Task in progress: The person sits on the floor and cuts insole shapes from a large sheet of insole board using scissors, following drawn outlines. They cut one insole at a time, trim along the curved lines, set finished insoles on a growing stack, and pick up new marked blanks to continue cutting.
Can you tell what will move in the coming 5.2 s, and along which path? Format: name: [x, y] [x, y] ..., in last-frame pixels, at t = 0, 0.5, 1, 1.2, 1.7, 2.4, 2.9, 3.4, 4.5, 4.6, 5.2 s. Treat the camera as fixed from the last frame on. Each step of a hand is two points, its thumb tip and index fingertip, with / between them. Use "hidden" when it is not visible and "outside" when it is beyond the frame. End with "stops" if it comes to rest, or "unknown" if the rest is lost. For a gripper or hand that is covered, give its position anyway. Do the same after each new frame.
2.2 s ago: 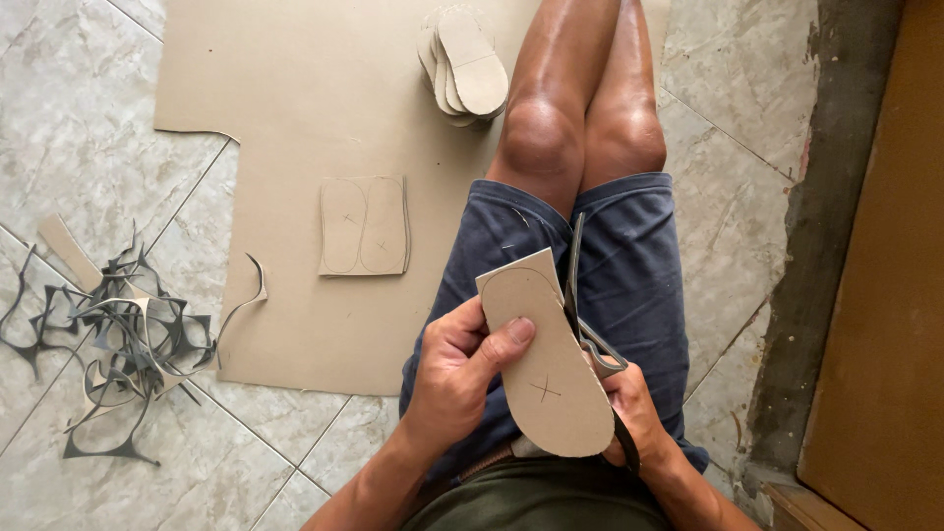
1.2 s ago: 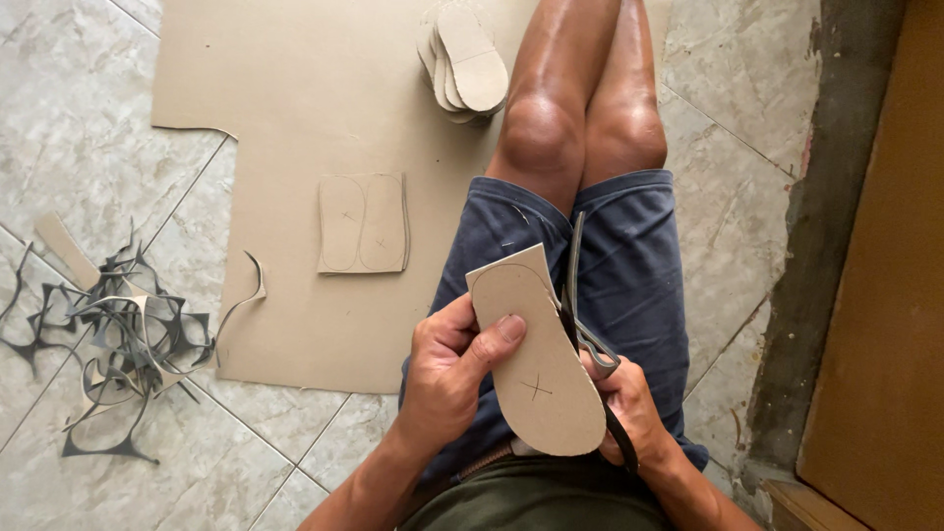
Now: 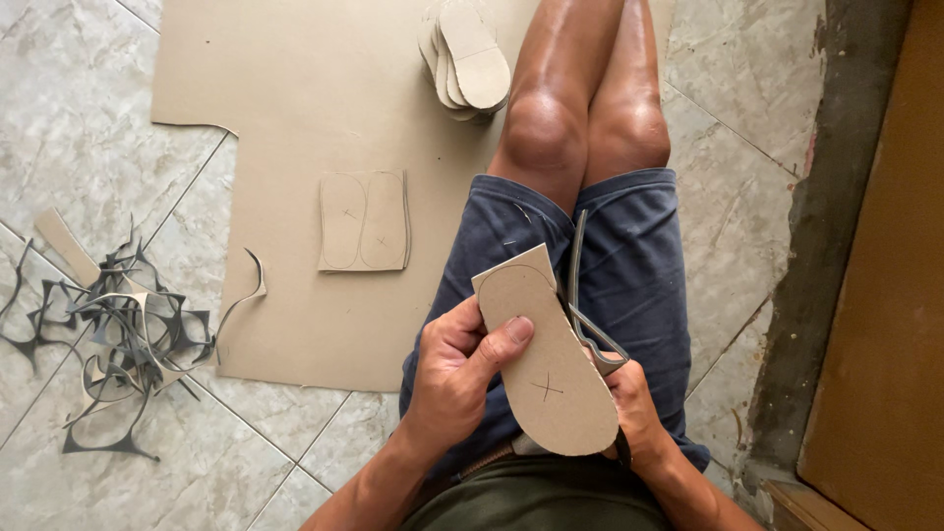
black scissors: [581, 336] [570, 314] [573, 315] [573, 313] [594, 366] [602, 383] [597, 389] [597, 389] [593, 389] [592, 393] [599, 392]
beige insole marked with an X: [543, 351] [545, 345] [549, 346] [549, 344] [533, 331] [543, 372] [540, 387] [535, 405] [499, 418] [494, 417] [461, 392]
left hand: [519, 326]/[538, 306] [522, 323]/[541, 306] [523, 324]/[543, 309] [524, 323]/[542, 307] [514, 320]/[531, 295] [532, 334]/[551, 316] [528, 344]/[550, 319] [528, 354]/[553, 337] [521, 371]/[539, 375] [519, 373]/[539, 378] [512, 308]/[516, 288]
right hand: [561, 391]/[553, 371] [562, 400]/[549, 368] [565, 394]/[552, 372] [562, 396]/[553, 371] [565, 382]/[559, 358] [554, 391]/[557, 330] [551, 408]/[552, 345] [564, 395]/[557, 356] [566, 420]/[556, 371] [560, 421]/[557, 381] [571, 429]/[557, 385]

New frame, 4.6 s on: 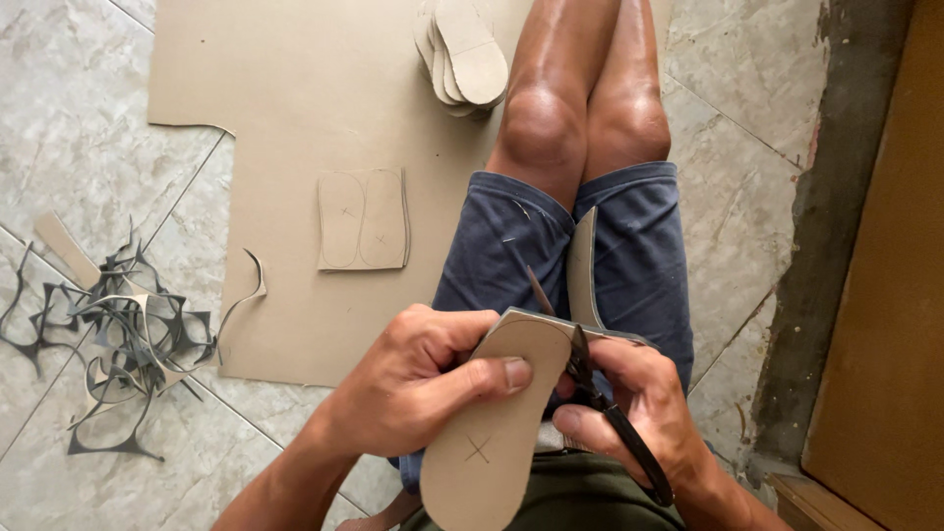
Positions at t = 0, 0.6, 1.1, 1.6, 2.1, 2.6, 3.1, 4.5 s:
black scissors: [593, 389] [601, 389] [584, 381] [591, 378] [587, 378] [582, 386] [586, 394] [602, 363]
beige insole marked with an X: [494, 416] [459, 391] [453, 368] [451, 362] [441, 347] [424, 320] [423, 312] [542, 328]
left hand: [519, 371]/[539, 376] [511, 307]/[515, 286] [509, 338]/[536, 363] [509, 337]/[535, 355] [505, 331]/[511, 365] [494, 338]/[496, 354] [490, 347]/[486, 354] [524, 334]/[539, 312]
right hand: [561, 418]/[558, 378] [573, 426]/[559, 382] [569, 416]/[543, 347] [585, 424]/[547, 350] [582, 423]/[550, 360] [576, 435]/[543, 379] [584, 444]/[545, 382] [566, 360]/[567, 344]

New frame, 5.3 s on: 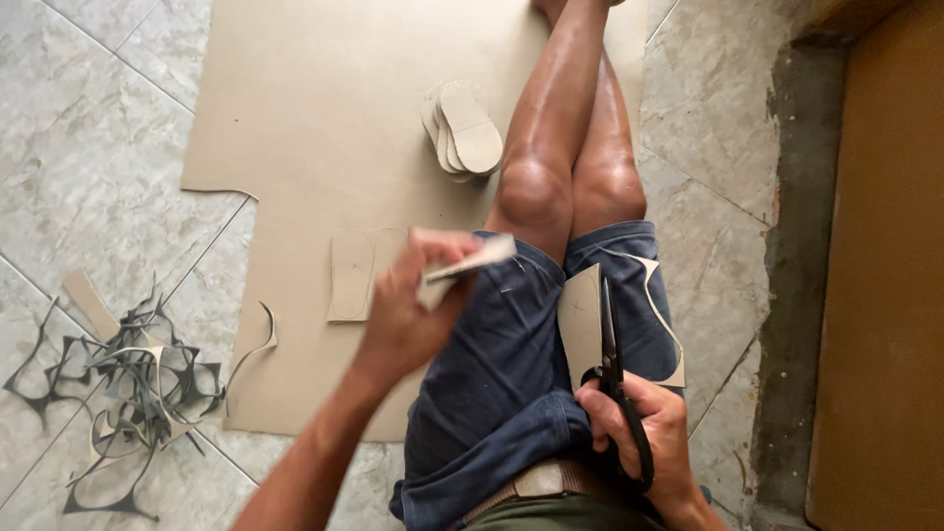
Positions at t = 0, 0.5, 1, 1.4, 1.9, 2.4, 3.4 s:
black scissors: [614, 383] [625, 381] [658, 397] [604, 412] [601, 438] [602, 444] [592, 439]
beige insole marked with an X: [465, 268] [463, 126] stops
marked insole blank with a thin trailing strip: [583, 324] [583, 324] [545, 310] [527, 356] [531, 402] [526, 414] [501, 431]
left hand: [474, 271]/[458, 250] [510, 248]/[534, 205] [541, 317]/[549, 303] [501, 314]/[520, 309] [529, 365]/[547, 382] [523, 374]/[542, 397] [522, 399]/[542, 414]
right hand: [587, 392]/[582, 399] [595, 394]/[590, 394] [624, 434]/[613, 379] [572, 419]/[559, 405] [548, 433]/[545, 380] [558, 438]/[561, 425] [562, 458]/[562, 422]

